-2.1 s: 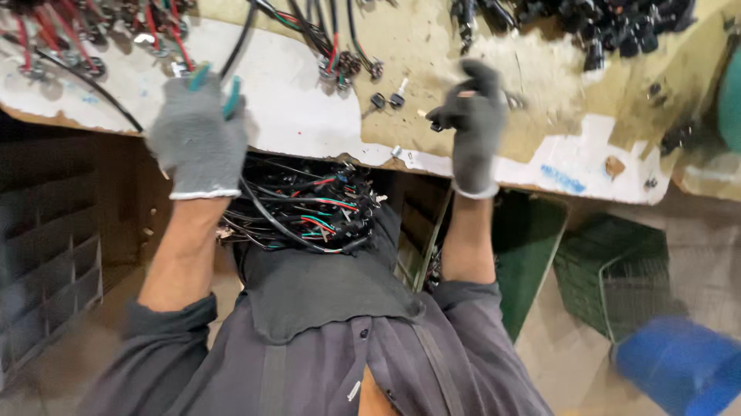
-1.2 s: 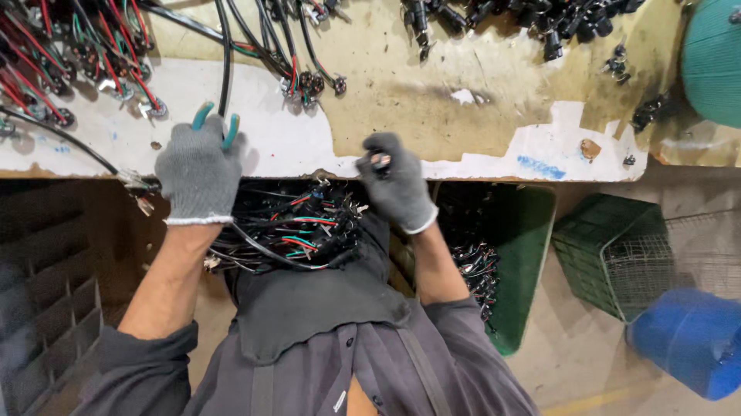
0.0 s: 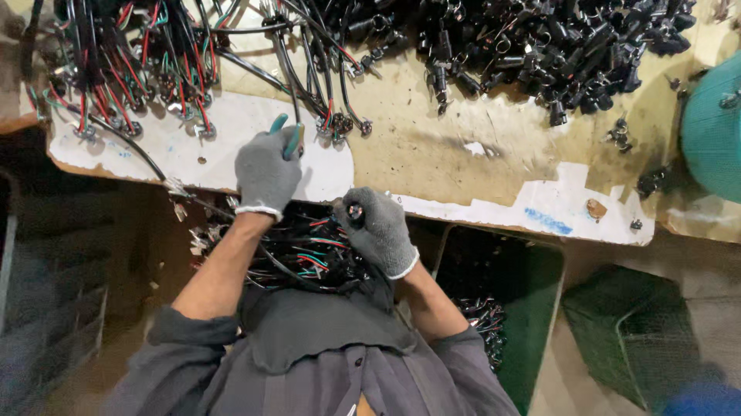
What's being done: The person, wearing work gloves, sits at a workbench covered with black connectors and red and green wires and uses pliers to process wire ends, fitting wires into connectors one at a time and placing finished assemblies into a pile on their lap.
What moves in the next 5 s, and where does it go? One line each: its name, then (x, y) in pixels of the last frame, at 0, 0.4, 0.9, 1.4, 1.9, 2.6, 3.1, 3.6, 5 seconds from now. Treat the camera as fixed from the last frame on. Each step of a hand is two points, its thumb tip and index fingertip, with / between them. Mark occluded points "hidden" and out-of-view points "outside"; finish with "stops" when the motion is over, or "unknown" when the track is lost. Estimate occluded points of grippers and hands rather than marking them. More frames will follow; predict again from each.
teal-handled pliers: (286, 136) (307, 209) (159, 212) (323, 104) (315, 113) (283, 158) (241, 150) (315, 187) (346, 180)
black cylindrical connector: (355, 213) (355, 236) (339, 254) hidden hidden hidden hidden hidden hidden
black cable with red and green wires: (288, 75) (333, 159) (338, 177) (285, 237) hidden hidden hidden hidden hidden
black cylindrical connector: hidden hidden hidden hidden (441, 67) (447, 157) (365, 199) (361, 223) hidden
black cable with red and green wires: hidden hidden hidden hidden (320, 78) (298, 104) (296, 106) (350, 150) hidden
left hand: (298, 140)/(300, 123) (337, 234)/(342, 210) (266, 244)/(281, 231) (351, 115)/(320, 114) (336, 123)/(318, 117) (293, 171)/(292, 159) (284, 171)/(289, 143) (343, 213)/(352, 183) (351, 179)/(339, 165)
right hand: (338, 207)/(350, 202) (333, 275)/(325, 209) (319, 266)/(341, 243) (326, 316)/(318, 267) (413, 54)/(436, 39) (411, 143)/(437, 148) (350, 195)/(363, 185) (335, 250)/(347, 202) (388, 122)/(408, 113)

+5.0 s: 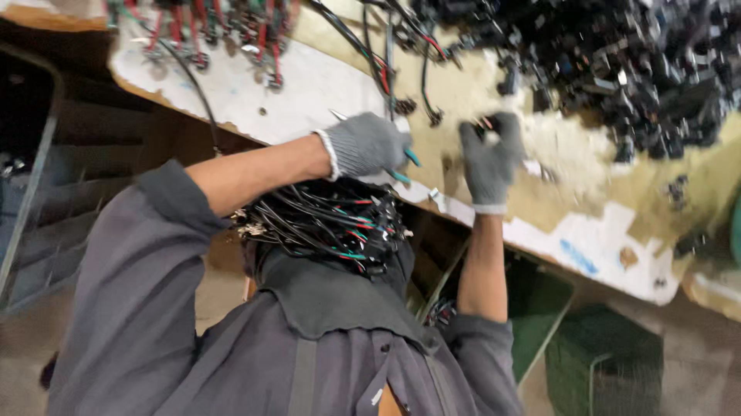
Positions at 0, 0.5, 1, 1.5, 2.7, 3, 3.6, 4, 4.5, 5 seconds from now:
teal-handled pliers: (401, 164) (384, 155) (402, 162) (409, 167) (377, 251) (421, 137) (318, 76) (340, 78) (310, 118) (361, 137)
black cylindrical connector: (486, 125) (449, 203) (439, 211) (417, 221) hidden hidden hidden hidden hidden hidden
black cable with red and green wires: (390, 64) (381, 79) (400, 117) (416, 145) (382, 166) hidden hidden hidden hidden hidden
black cylindrical connector: hidden hidden hidden hidden hidden hidden (524, 70) (536, 113) (483, 193) (441, 201)
black cable with red and green wires: hidden hidden hidden hidden hidden hidden (333, 35) (337, 38) (372, 101) (374, 77)
left hand: (407, 164)/(398, 146) (377, 159)/(389, 158) (424, 202)/(437, 179) (430, 212)/(445, 181) (407, 274)/(427, 257) (434, 187)/(441, 174) (332, 96)/(323, 71) (360, 87)/(353, 74) (341, 136)/(340, 131) (372, 156)/(370, 138)
right hand: (463, 116)/(488, 112) (424, 191)/(443, 191) (404, 211)/(432, 196) (392, 243)/(408, 208) (373, 244)/(382, 210) (358, 284)/(362, 257) (500, 59)/(534, 55) (521, 94)/(542, 84) (484, 186)/(475, 186) (424, 185)/(439, 185)

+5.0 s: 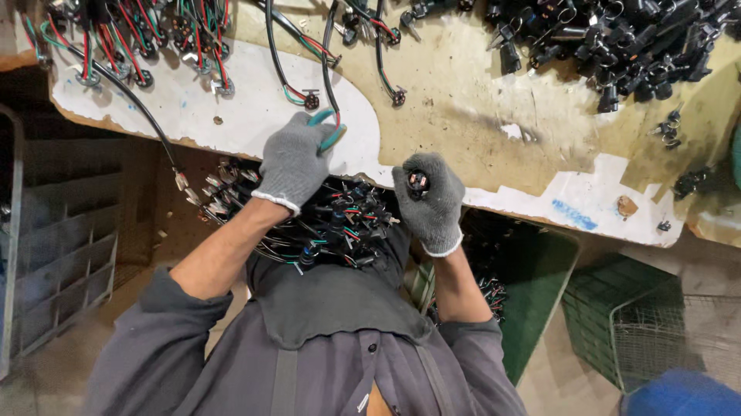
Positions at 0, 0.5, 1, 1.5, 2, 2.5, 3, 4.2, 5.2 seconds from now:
teal-handled pliers: (325, 128) (324, 157) (335, 159) (371, 288) (288, 100) (257, 115) (283, 98) (312, 238) (343, 105)
black cylindrical connector: (418, 181) (377, 202) (367, 208) (382, 209) (395, 209) (411, 193) (424, 180) (424, 180) (417, 169)
black cable with red and green wires: (326, 64) (326, 106) (329, 110) (292, 149) (325, 150) (353, 129) (354, 126) (354, 126) (371, 138)
black cable with red and green wires: (273, 49) (273, 49) (273, 49) (273, 49) (250, 73) (260, 72) (268, 52) (319, 150) (265, 213)
left hand: (340, 147)/(335, 128) (359, 197)/(368, 172) (363, 190)/(371, 171) (399, 255)/(389, 231) (298, 103)/(282, 103) (281, 120)/(271, 117) (309, 122)/(293, 92) (365, 323)/(366, 290) (340, 100)/(339, 97)
right hand: (396, 168)/(411, 165) (349, 237)/(364, 173) (348, 228)/(339, 189) (345, 238)/(337, 221) (404, 216)/(397, 203) (416, 161)/(407, 149) (496, 42)/(525, 37) (340, 243)/(343, 222) (392, 156)/(405, 128)

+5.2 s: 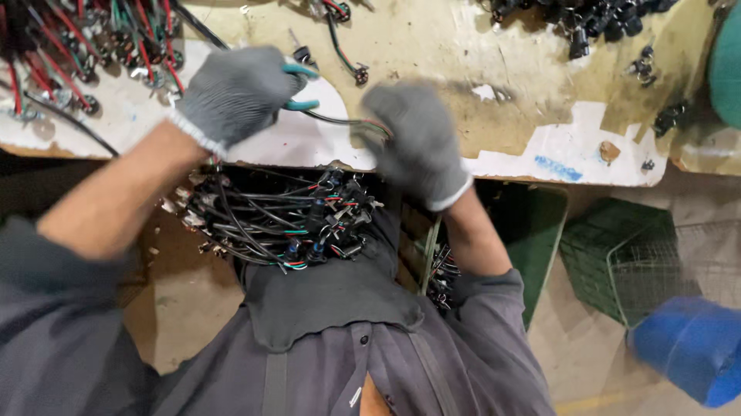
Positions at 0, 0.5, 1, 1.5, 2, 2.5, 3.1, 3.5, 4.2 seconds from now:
teal-handled pliers: (296, 88) (299, 125) (332, 130) (327, 142) (253, 99) (269, 77) (258, 86) (275, 89) (281, 102)
black cylindrical connector: (384, 144) (383, 73) outside stops
black cable with red and green wires: (330, 119) (294, 73) (244, 9) stops
black cylindrical connector: hidden hidden outside (384, 157) (368, 122) (333, 107) (338, 107) (331, 104) hidden
black cable with red and green wires: hidden (257, 107) (318, 158) (337, 172) (311, 149) (326, 158) (326, 157) (325, 156) (251, 90)
left hand: (292, 83)/(291, 81) (320, 134)/(311, 130) (322, 132)/(314, 123) (321, 138)/(327, 129) (301, 108)/(299, 71) (310, 90)/(312, 64) (307, 97)/(306, 75) (320, 100)/(319, 80) (331, 119)/(323, 104)

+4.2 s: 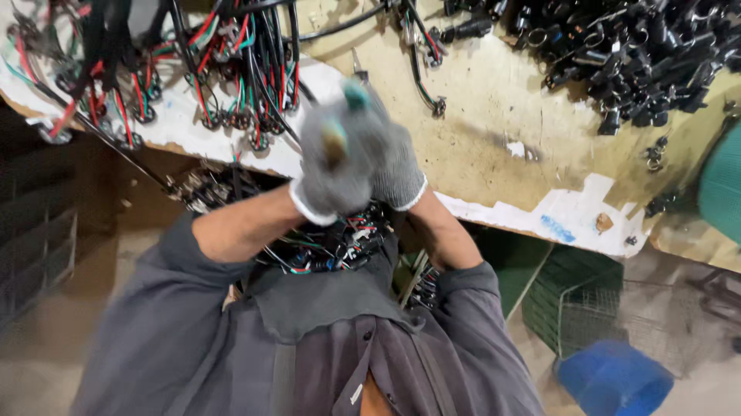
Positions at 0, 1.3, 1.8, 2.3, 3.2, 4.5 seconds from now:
teal-handled pliers: (344, 125) (242, 28) hidden hidden (268, 106) (286, 117)
black cylindrical connector: hidden (418, 110) (424, 229) (473, 230) (329, 265) (356, 257)
black cable with red and green wires: (307, 95) (342, 96) (395, 120) (430, 167) (288, 244) hidden
bundle of black cables: (156, 64) (156, 64) hidden hidden (204, 111) (204, 111)
left hand: (393, 156)/(385, 136) (344, 73)/(313, 53) unknown
right hand: (340, 156)/(347, 135) (385, 118)/(392, 122) (427, 237)/(433, 239) (487, 220)/(493, 230) (352, 313)/(350, 300) (528, 110)/(550, 87)

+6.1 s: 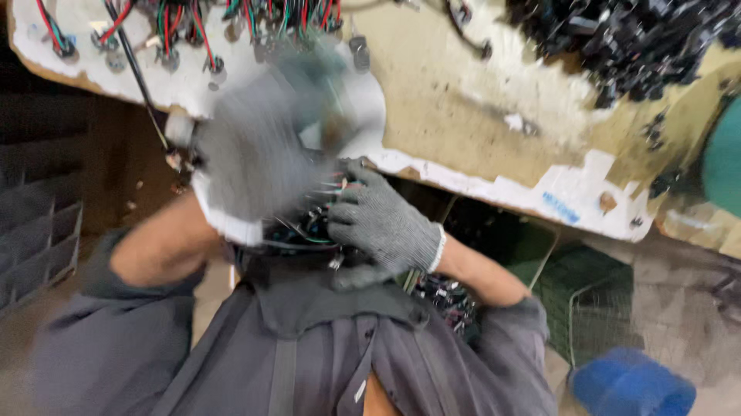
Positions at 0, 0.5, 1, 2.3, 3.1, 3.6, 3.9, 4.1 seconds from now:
teal-handled pliers: (324, 98) hidden hidden (285, 112) (304, 119) (314, 117) (309, 110) (281, 86)
black cylindrical connector: hidden hidden hidden hidden hidden (429, 131) (439, 133) (486, 138)
pile of black connectors: (619, 40) (619, 40) (619, 40) hidden hidden (516, 49) stops
bundle of black cables: (197, 23) outside (174, 15) (230, 7) stops
left hand: (357, 140)/(340, 116) outside outside (305, 126)/(299, 108) (307, 135)/(308, 119) (301, 134)/(314, 112) (313, 127)/(319, 108) (318, 122)/(325, 97)

